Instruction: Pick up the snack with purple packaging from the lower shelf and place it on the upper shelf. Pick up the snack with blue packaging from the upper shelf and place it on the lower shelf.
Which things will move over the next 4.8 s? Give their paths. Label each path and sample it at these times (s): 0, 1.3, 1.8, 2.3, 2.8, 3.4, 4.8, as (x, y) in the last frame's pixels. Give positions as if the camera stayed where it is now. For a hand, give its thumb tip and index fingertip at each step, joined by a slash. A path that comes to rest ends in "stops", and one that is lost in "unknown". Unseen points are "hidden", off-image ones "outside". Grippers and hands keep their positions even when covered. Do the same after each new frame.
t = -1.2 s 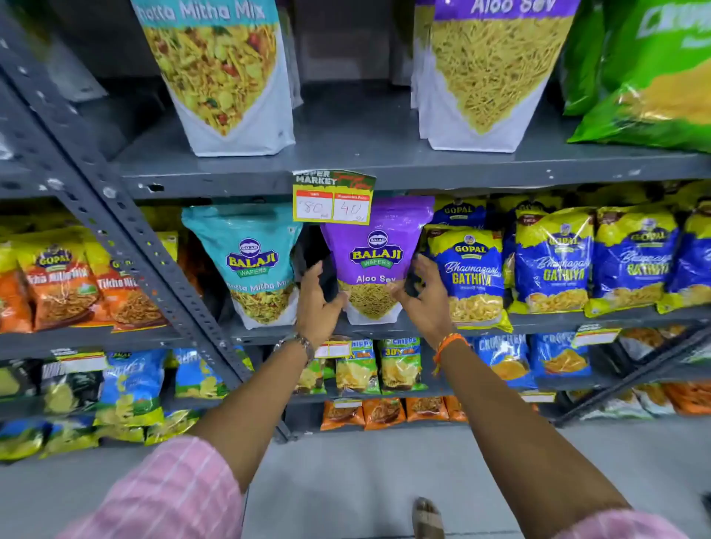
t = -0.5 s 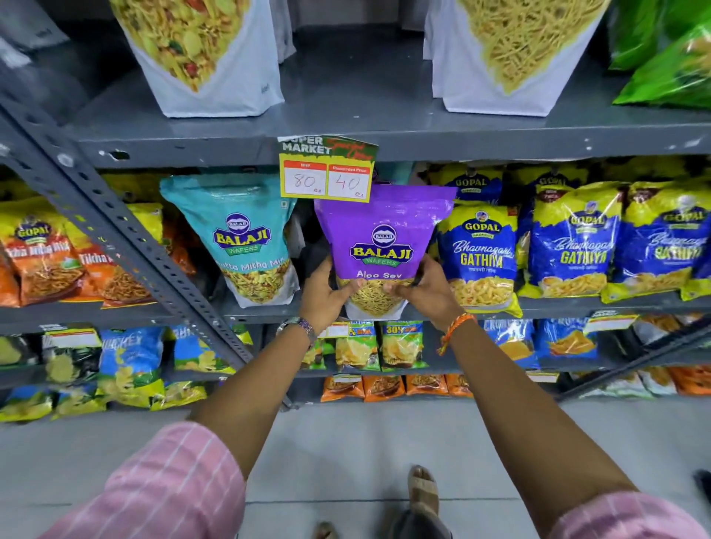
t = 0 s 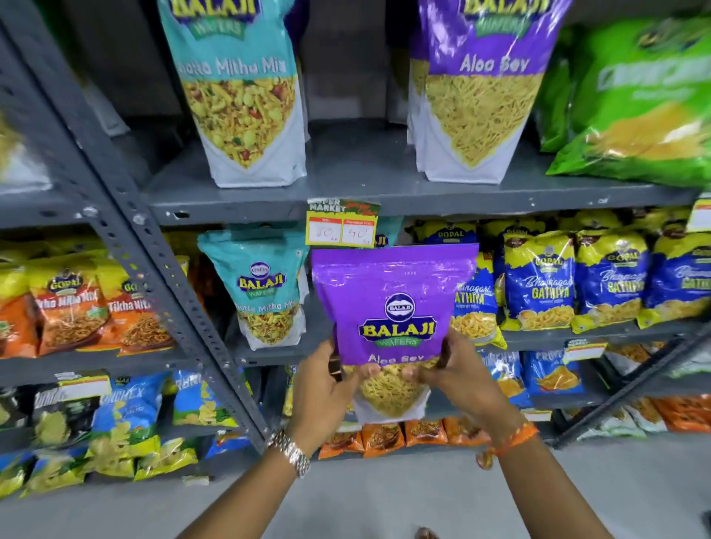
purple Balaji Aloo Sev pouch: (394, 333) (367, 59) (364, 51) stops
teal Balaji Khatta Mitha Mix pouch: (237, 72) (237, 72) (238, 67) (245, 72) (212, 75) (232, 226) (367, 280)
left hand: (381, 364)/(364, 338) (342, 92)/(324, 77) (180, 68)/(160, 71) (216, 104)/(204, 95) (192, 110)/(157, 109) (192, 293)/(179, 256) (355, 312)/(339, 293)
right hand: (405, 378)/(410, 341) (370, 104)/(408, 82) (245, 139)/(276, 87) (251, 139)/(294, 103) (230, 123)/(242, 103) (251, 284)/(263, 237) (382, 312)/(390, 292)

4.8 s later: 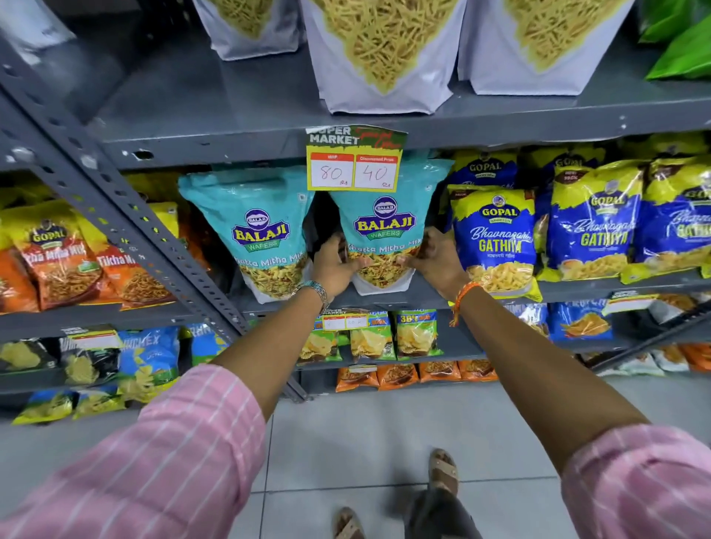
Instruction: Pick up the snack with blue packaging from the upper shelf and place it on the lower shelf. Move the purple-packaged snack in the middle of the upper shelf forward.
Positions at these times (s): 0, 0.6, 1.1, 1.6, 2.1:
purple Balaji Aloo Sev pouch: (383, 28) (383, 28) (383, 28) outside outside
left hand: (371, 263)/(353, 241) (350, 287)/(341, 254) (344, 59)/outside (350, 7)/outside (190, 56)/outside
right hand: (401, 264)/(411, 240) (435, 244)/(462, 221) (428, 29)/outside outside (228, 5)/outside

